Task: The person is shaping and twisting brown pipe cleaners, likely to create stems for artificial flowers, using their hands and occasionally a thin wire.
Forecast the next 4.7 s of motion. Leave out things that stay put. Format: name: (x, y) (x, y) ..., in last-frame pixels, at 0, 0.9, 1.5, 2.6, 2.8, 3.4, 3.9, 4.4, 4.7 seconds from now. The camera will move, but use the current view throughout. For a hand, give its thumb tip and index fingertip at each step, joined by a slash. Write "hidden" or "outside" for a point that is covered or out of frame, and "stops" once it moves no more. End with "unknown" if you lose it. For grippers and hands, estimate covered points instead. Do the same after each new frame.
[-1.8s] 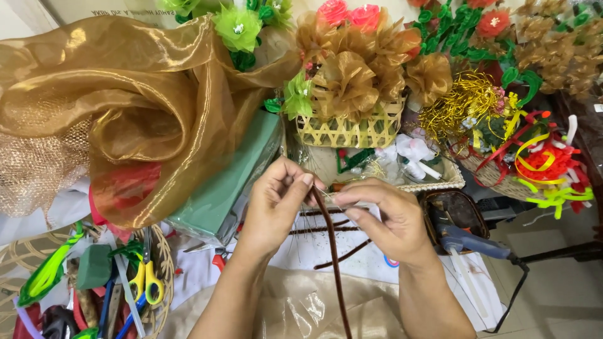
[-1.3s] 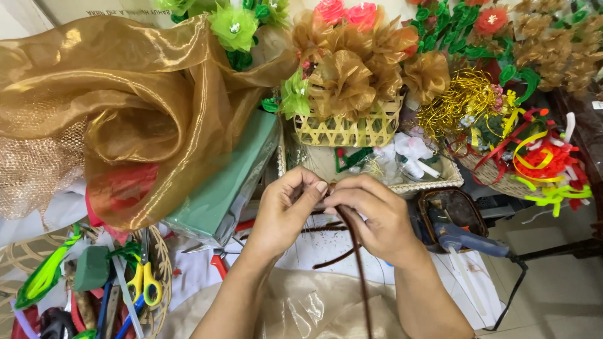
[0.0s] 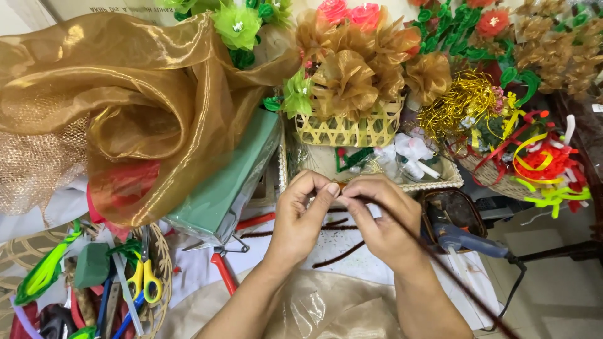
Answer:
long brown pipe cleaner: (415, 240) (414, 154) (339, 197) (348, 201) (345, 201) (336, 217) (326, 217) (323, 240) (335, 241)
left hand: (336, 184)/(336, 197) (324, 184)/(327, 193) (330, 198)/(334, 200) (342, 203)/(347, 207) (341, 201)/(345, 205) (327, 207)/(328, 217) (327, 199)/(333, 200) (318, 181)/(317, 185) (326, 183)/(327, 186)
right hand: (342, 194)/(345, 193) (343, 211)/(346, 181) (355, 209)/(351, 195) (356, 200)/(357, 204) (355, 200)/(356, 203) (345, 221)/(346, 216) (328, 223)/(330, 218) (331, 210)/(327, 188) (327, 204)/(326, 196)

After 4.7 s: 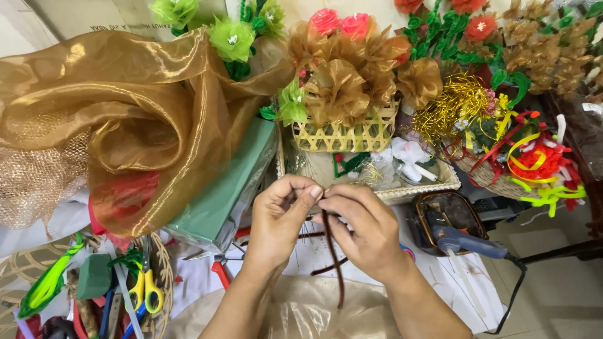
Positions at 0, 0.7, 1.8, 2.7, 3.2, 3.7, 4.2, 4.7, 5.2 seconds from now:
long brown pipe cleaner: (331, 245) (381, 141) (320, 217) (380, 183) (358, 150) (336, 171) (332, 228) (394, 153) (404, 162)
left hand: (321, 188)/(321, 190) (333, 197)/(335, 205) (309, 187)/(309, 193) (327, 191)/(328, 202) (331, 196)/(333, 205) (314, 189)/(317, 198) (321, 186)/(320, 197) (323, 188)/(324, 199) (328, 191)/(329, 201)
right hand: (322, 208)/(320, 200) (350, 189)/(362, 190) (334, 225)/(323, 201) (352, 200)/(336, 201) (346, 198)/(355, 197) (333, 219)/(331, 202) (330, 218)/(333, 206) (355, 192)/(344, 197) (351, 192)/(373, 190)

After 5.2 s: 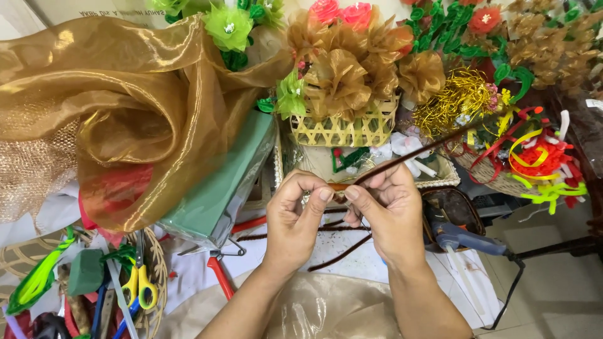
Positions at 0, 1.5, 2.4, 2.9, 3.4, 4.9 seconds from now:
long brown pipe cleaner: (405, 157) (331, 202) (333, 215) (323, 216) (321, 211) (324, 201)
left hand: (327, 186)/(328, 196) (317, 176)/(334, 180) (309, 174)/(325, 178) (309, 171)/(321, 177) (310, 170)/(319, 173) (308, 175)/(321, 181)
right hand: (351, 187)/(373, 186) (336, 198)/(333, 200) (334, 199)/(325, 206) (334, 198)/(320, 197) (322, 203)/(327, 184) (330, 211)/(319, 201)

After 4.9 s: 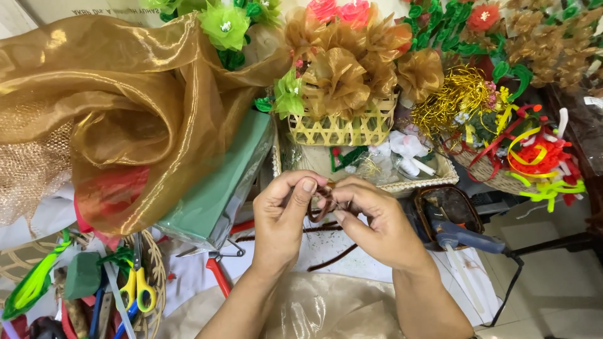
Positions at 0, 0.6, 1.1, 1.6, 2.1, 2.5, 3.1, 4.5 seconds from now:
long brown pipe cleaner: (324, 202) (328, 218) (360, 174) (371, 172) (331, 184) (324, 190) (328, 212) (338, 166)
left hand: (308, 176)/(321, 182) (304, 173)/(317, 178) (315, 178)/(328, 182) (313, 176)/(324, 181) (308, 173)/(319, 176) (302, 171)/(317, 175) (296, 168)/(311, 175) (300, 170)/(311, 174)
right hand: (330, 212)/(319, 203) (311, 213)/(316, 199) (347, 186)/(337, 202) (339, 185)/(348, 189) (336, 185)/(334, 185) (328, 197)/(324, 193) (323, 221)/(324, 204) (328, 189)/(331, 184)

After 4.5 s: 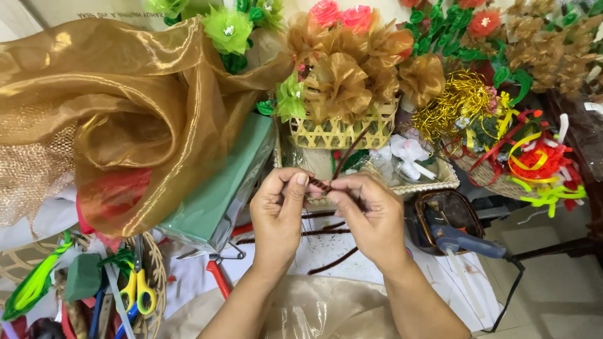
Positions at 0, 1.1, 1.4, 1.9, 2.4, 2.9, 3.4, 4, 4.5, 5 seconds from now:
long brown pipe cleaner: (339, 169) (323, 193) (322, 195) (321, 195) (320, 194) (317, 201) (307, 191) (268, 188) (281, 184) (330, 215)
thin silver wire: hidden hidden hidden hidden hidden hidden (320, 196) (296, 185) (311, 182) hidden
left hand: (301, 173)/(313, 177) (315, 178)/(324, 178) (318, 181)/(331, 186) (311, 176)/(324, 179) (311, 176)/(323, 173) (308, 178)/(320, 187) (297, 172)/(308, 176) (220, 153)/(241, 157) (243, 156)/(260, 157) (304, 237)/(320, 232)
right hand: (329, 192)/(332, 187) (334, 193)/(331, 194) (332, 193)/(330, 194) (327, 211)/(325, 205) (329, 206)/(325, 200) (333, 208)/(316, 199) (331, 206)/(313, 199) (344, 202)/(332, 207) (354, 198)/(348, 171) (338, 212)/(340, 190)

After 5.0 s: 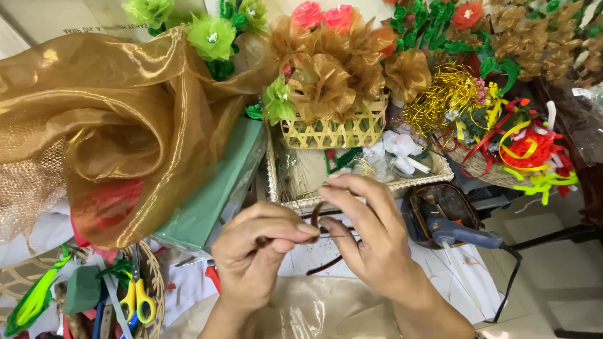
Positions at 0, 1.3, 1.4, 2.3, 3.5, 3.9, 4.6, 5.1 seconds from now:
long brown pipe cleaner: (315, 217) (411, 173) (382, 173) (329, 192) (318, 193) (320, 195) (326, 204) (330, 199)
left hand: (289, 240)/(306, 234) (309, 186)/(323, 192) (311, 188)/(324, 193) (299, 183)/(313, 181) (297, 181)/(310, 180) (302, 184)/(314, 183) (307, 184)/(319, 184) (307, 192)/(318, 185)
right hand: (327, 213)/(326, 191) (339, 195)/(329, 209) (339, 193)/(333, 210) (325, 198)/(324, 186) (333, 189)/(333, 189) (327, 201)/(322, 196) (324, 216)/(327, 205) (329, 208)/(327, 199)

